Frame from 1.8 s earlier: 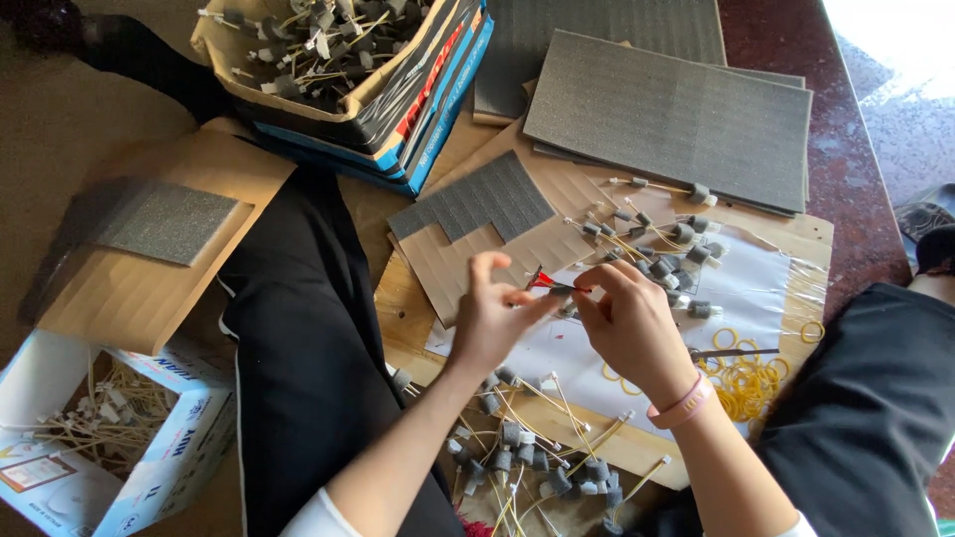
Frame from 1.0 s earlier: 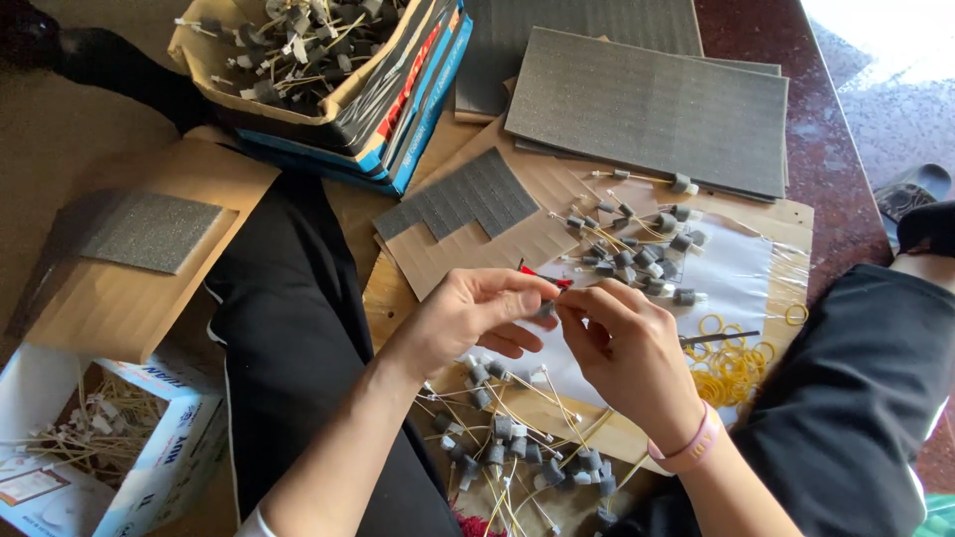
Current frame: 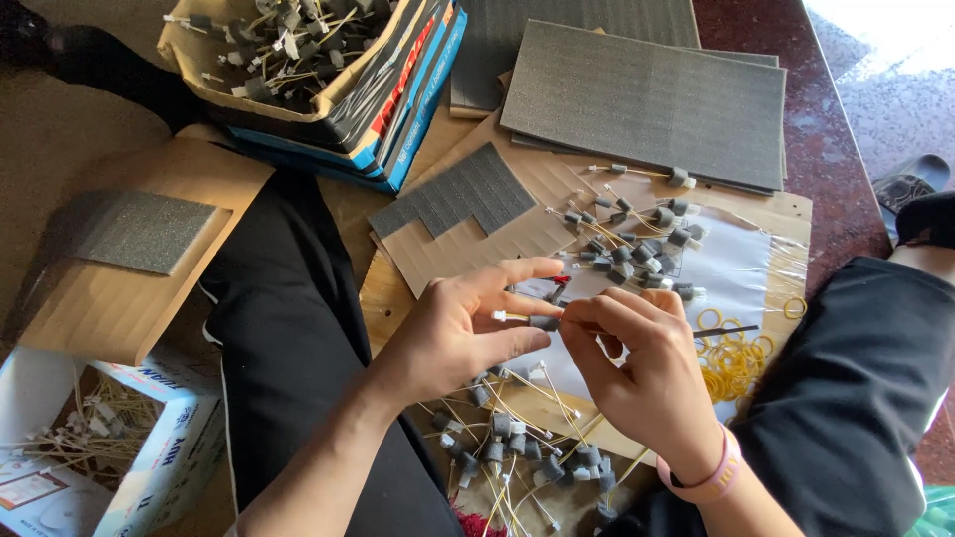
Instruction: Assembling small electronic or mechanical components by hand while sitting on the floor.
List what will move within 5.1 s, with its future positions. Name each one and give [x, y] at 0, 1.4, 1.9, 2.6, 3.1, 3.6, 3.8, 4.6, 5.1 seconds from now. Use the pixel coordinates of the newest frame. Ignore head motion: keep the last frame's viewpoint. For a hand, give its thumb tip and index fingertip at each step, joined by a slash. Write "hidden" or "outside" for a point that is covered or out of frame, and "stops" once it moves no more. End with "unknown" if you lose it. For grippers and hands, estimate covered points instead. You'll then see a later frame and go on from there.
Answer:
yellow wire with white connectors: hidden [554, 337] [531, 268] [549, 269] [551, 277] stops
small gray foam strip: hidden hidden hidden [423, 215] [471, 284] [543, 304] [543, 297] stops
left hand: [542, 347]/[560, 263] [506, 355]/[516, 360] [474, 298]/[480, 305] [420, 212]/[435, 213] [457, 269]/[481, 275] [526, 303]/[519, 300] [529, 295]/[518, 298] [532, 286]/[516, 300] [531, 283]/[514, 299]
right hand: [562, 331]/[561, 337] [558, 338]/[534, 342] [545, 285]/[531, 275] [554, 284]/[543, 269] [558, 294]/[549, 261] stops

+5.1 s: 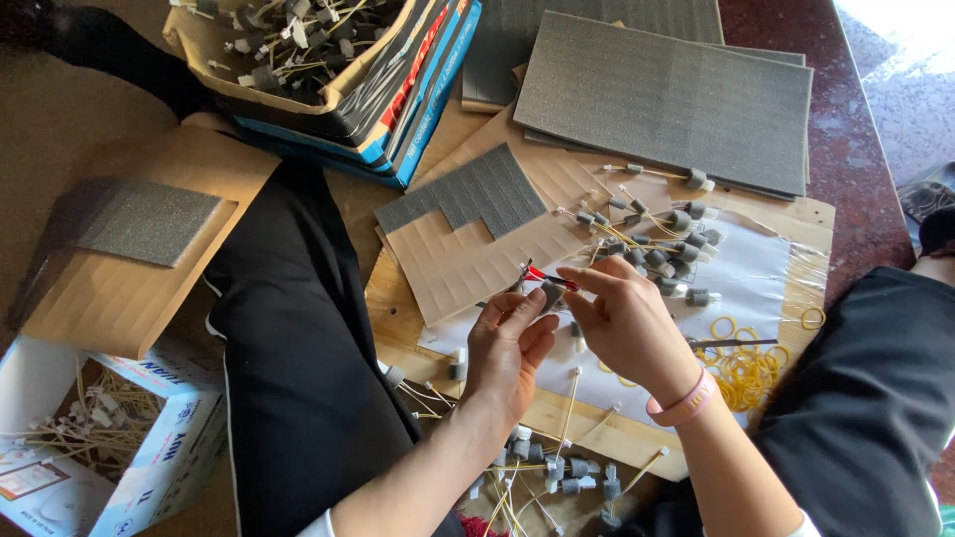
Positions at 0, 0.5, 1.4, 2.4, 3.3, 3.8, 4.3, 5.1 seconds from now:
yellow wire with white connectors: [567, 283] [568, 284] [587, 306] [585, 353] [602, 394] [600, 393] hidden hidden
small gray foam strip: [549, 295] [551, 294] [571, 294] [576, 345] [572, 367] [569, 379] hidden hidden
left hand: [539, 288]/[522, 302] [548, 283]/[529, 298] [499, 264]/[557, 289] [527, 296]/[561, 289] [580, 412]/[598, 399] [569, 392]/[573, 364] [587, 383]/[577, 369] [530, 249]/[516, 264]
right hand: [574, 298]/[559, 266] [576, 298]/[558, 266] [586, 328]/[580, 323] [602, 375]/[588, 365] [604, 396]/[592, 409] [597, 390]/[585, 392] [662, 210]/[692, 166] [554, 290]/[550, 264]

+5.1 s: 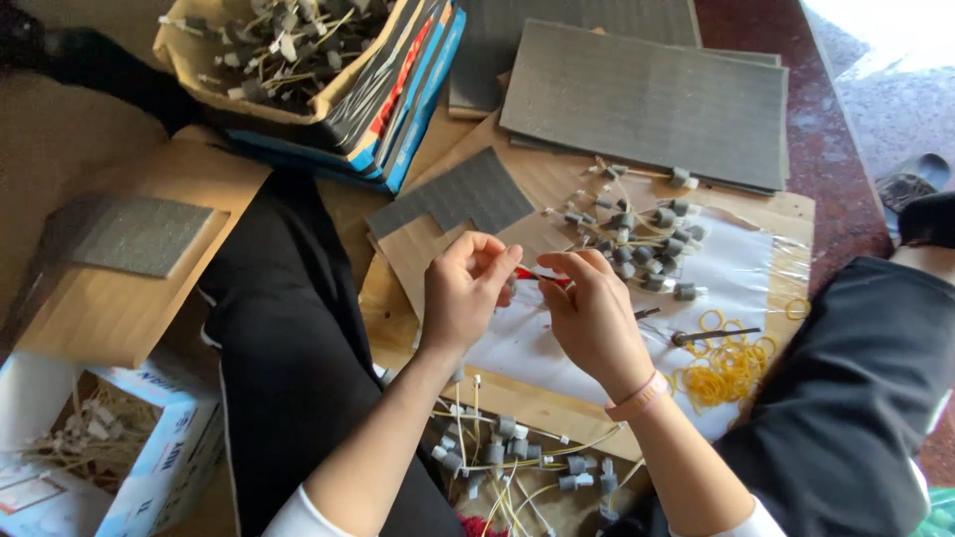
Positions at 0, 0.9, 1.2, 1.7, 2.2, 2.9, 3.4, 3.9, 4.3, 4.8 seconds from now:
yellow wire with white connectors: [549, 277] [556, 283] [557, 283] [555, 282] [555, 285] [557, 284] [558, 285] [564, 285] [564, 292] [569, 312]
small gray foam strip: hidden hidden hidden [477, 223] [501, 294] [541, 300] [544, 299] [549, 291] [545, 292] [552, 310]
left hand: [520, 247]/[508, 263] [481, 231]/[481, 223] [499, 254]/[486, 224] [465, 226]/[483, 217] [490, 294]/[507, 283] [534, 295]/[496, 227] [550, 285]/[498, 238] [552, 328]/[551, 345] [540, 322]/[554, 327] [535, 292]/[568, 303]
right hand: [545, 286]/[540, 261] [556, 296]/[554, 285] [557, 295]/[555, 285] [556, 294]/[553, 284] [560, 296]/[557, 285] [563, 297]/[557, 279] [565, 296]/[558, 278] [564, 282]/[561, 282] [565, 284]/[568, 286] [581, 326]/[570, 314]

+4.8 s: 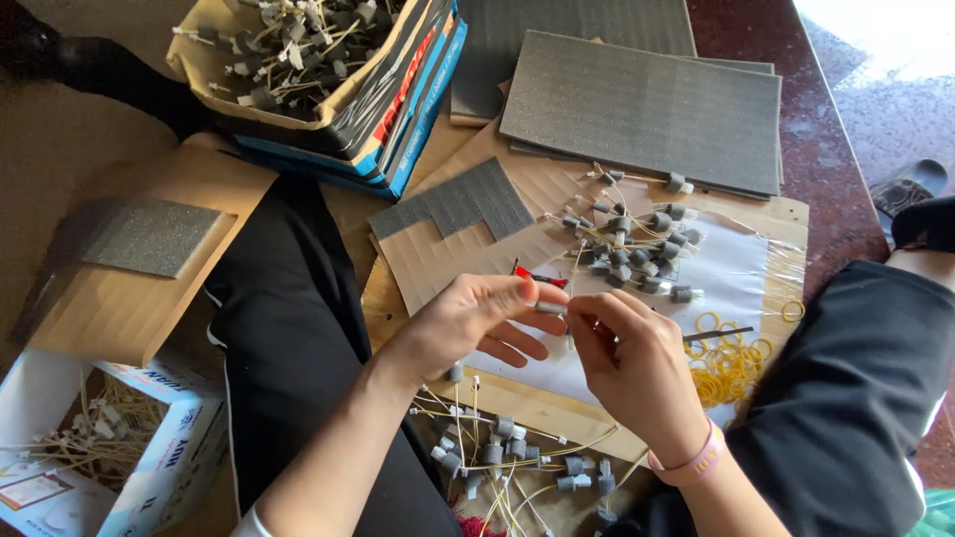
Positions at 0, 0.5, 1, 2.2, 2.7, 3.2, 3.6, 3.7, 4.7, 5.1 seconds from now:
yellow wire with white connectors: [566, 309] [563, 319] [561, 324] [581, 347] hidden hidden hidden hidden hidden hidden
yellow wire with white connectors: hidden hidden hidden hidden [577, 297] [579, 286] [550, 276] [548, 279] [540, 260] [546, 255]
small gray foam strip: [549, 307] [549, 312] [545, 324] [568, 344] hidden hidden hidden hidden hidden hidden
small gray foam strip: hidden hidden hidden hidden hidden hidden hidden hidden [458, 273] [477, 136]
left hand: [532, 289]/[565, 301] [535, 301]/[557, 278] [533, 312]/[562, 277] [556, 360]/[571, 322] [484, 283]/[484, 264] [513, 244]/[506, 219] [496, 225]/[499, 222] [495, 224]/[500, 221] [445, 254]/[469, 255] [471, 137]/[476, 107]
right hand: [578, 323]/[567, 312] [576, 342]/[561, 335] [564, 341]/[559, 339] [580, 357]/[571, 366] [625, 257]/[614, 240] [581, 296]/[580, 276] [567, 280]/[554, 276] [563, 279]/[553, 275] [549, 265]/[547, 261] [550, 259]/[548, 258]

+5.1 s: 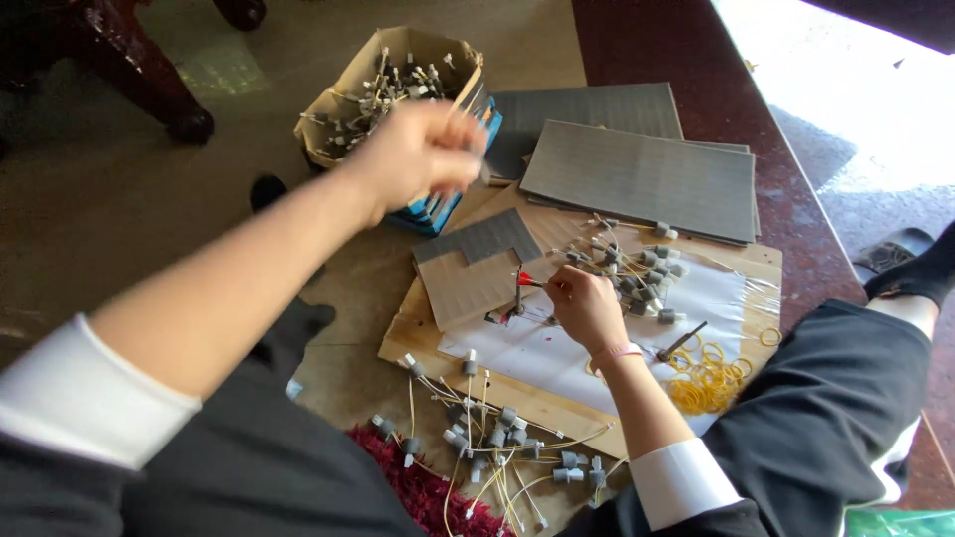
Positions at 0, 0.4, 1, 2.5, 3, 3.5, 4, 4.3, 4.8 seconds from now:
yellow wire with white connectors: [548, 286] [538, 303] [544, 316] [545, 319] [547, 313] [558, 297] [565, 308] [561, 311] [589, 315]
small gray foam strip: [482, 170] [589, 45] [522, 321] [532, 328] [537, 321] [543, 288] [552, 305] [550, 305] [577, 312]
left hand: [476, 171]/[484, 143] [574, 58]/[581, 44] [519, 333]/[503, 328] [523, 330]/[510, 320] [537, 315]/[511, 314] [509, 270]/[551, 333] [552, 319]/[558, 286] [531, 274]/[548, 275] [574, 332]/[587, 285]
right hand: [552, 290]/[550, 288] [547, 312]/[544, 311] [548, 333]/[544, 324] [551, 334]/[546, 323] [553, 332]/[544, 321] [569, 325]/[564, 308] [577, 321]/[575, 307] [576, 322]/[570, 318] [592, 322]/[588, 325]

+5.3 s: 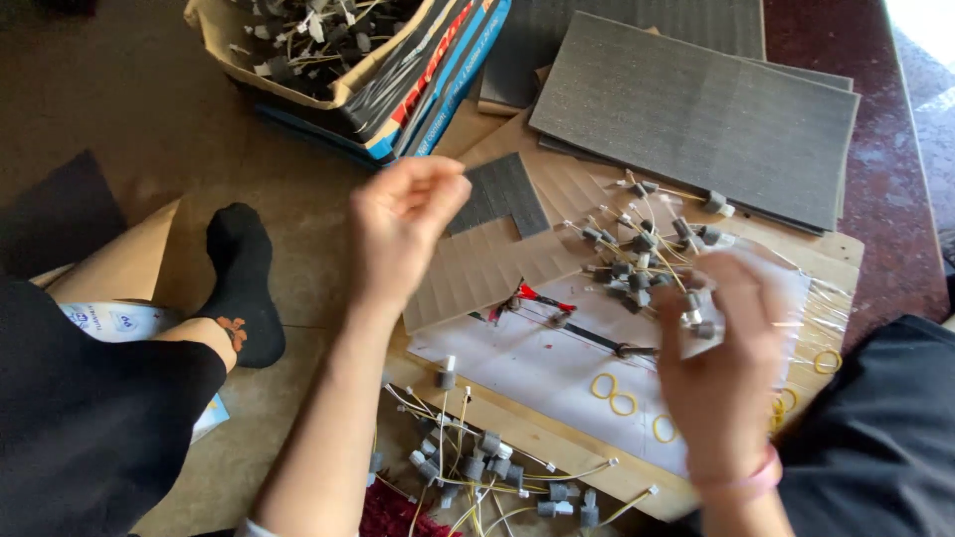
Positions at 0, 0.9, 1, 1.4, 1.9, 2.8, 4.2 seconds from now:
yellow wire with white connectors: hidden [543, 303] [537, 297] [543, 300] [556, 303] [559, 308] [579, 320]
small gray foam strip: hidden hidden hidden [448, 212] [486, 233] [541, 313] [561, 318]
left hand: [463, 187]/[463, 171] [458, 232]/[456, 216] [449, 221]/[449, 218] [429, 217]/[451, 206] [449, 203]/[481, 215] [532, 317]/[520, 312] [562, 330]/[562, 284]
right hand: [662, 299]/[688, 267] [545, 322]/[544, 316] [543, 310]/[542, 306] [551, 314]/[545, 304] [566, 325]/[562, 305] [568, 325]/[563, 312] [591, 337]/[585, 322]

